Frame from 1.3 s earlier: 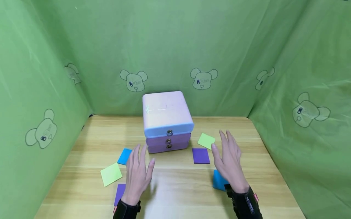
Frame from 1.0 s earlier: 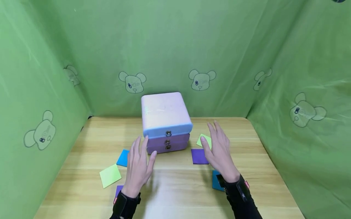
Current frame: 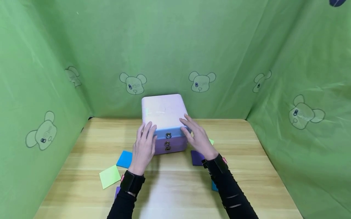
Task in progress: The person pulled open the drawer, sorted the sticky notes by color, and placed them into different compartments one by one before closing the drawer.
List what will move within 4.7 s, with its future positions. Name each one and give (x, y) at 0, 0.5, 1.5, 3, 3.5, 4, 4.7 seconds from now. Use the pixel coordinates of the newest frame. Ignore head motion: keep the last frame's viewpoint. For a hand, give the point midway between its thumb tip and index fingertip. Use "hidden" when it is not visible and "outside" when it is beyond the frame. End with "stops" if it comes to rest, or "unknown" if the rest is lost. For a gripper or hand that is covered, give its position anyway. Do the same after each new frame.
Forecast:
light blue drawer with knob: (168, 133) (168, 133) (167, 134) (165, 135) (163, 135) (161, 135) (159, 135)
right hand: (190, 124) (189, 124) (189, 125) (187, 130) (186, 132) (185, 133) (183, 134)

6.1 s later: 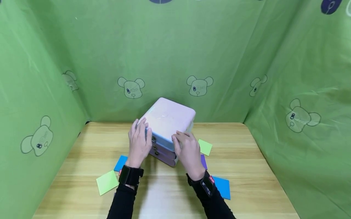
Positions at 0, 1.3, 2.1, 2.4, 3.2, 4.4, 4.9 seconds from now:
light blue drawer with knob: (156, 138) (155, 137) (155, 138) (154, 140) (153, 143) (151, 146) (150, 146)
left hand: (158, 127) (164, 144) (167, 148) (166, 149) (162, 153) (158, 158) (156, 159)
right hand: (182, 135) (189, 107) stops

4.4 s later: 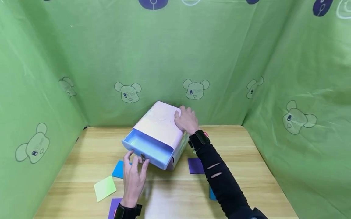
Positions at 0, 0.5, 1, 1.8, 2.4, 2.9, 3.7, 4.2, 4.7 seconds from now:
purple sticky note pad: (115, 207) (115, 207) (115, 207) (115, 207) (115, 207) (122, 205) (119, 207) (120, 207) hidden
left hand: (154, 162) (152, 163) (152, 164) (140, 179) (132, 198) (134, 203) (130, 203) (131, 207) unknown

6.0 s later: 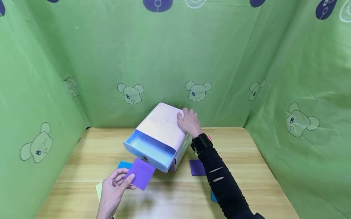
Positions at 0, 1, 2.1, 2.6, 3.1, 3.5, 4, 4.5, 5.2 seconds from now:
purple sticky note pad: (140, 174) (143, 149) (146, 147) (148, 146) (149, 146) (151, 147) (153, 148) stops
left hand: (141, 172) (145, 150) (150, 145) (152, 145) (154, 144) (156, 144) (158, 144) (159, 143) (156, 147)

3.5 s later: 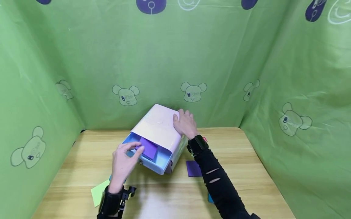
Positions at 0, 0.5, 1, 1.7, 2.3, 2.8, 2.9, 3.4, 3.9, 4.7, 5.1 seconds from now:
left hand: (152, 145) (154, 145) (155, 144) (152, 148) (150, 148) (150, 148) (150, 148) (152, 144) (152, 135) stops

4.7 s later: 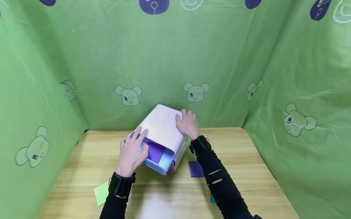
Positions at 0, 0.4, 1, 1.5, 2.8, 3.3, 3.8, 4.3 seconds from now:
right hand: (188, 112) (187, 112) (187, 112) (190, 112) (203, 132) (208, 145) (208, 155) (207, 160)

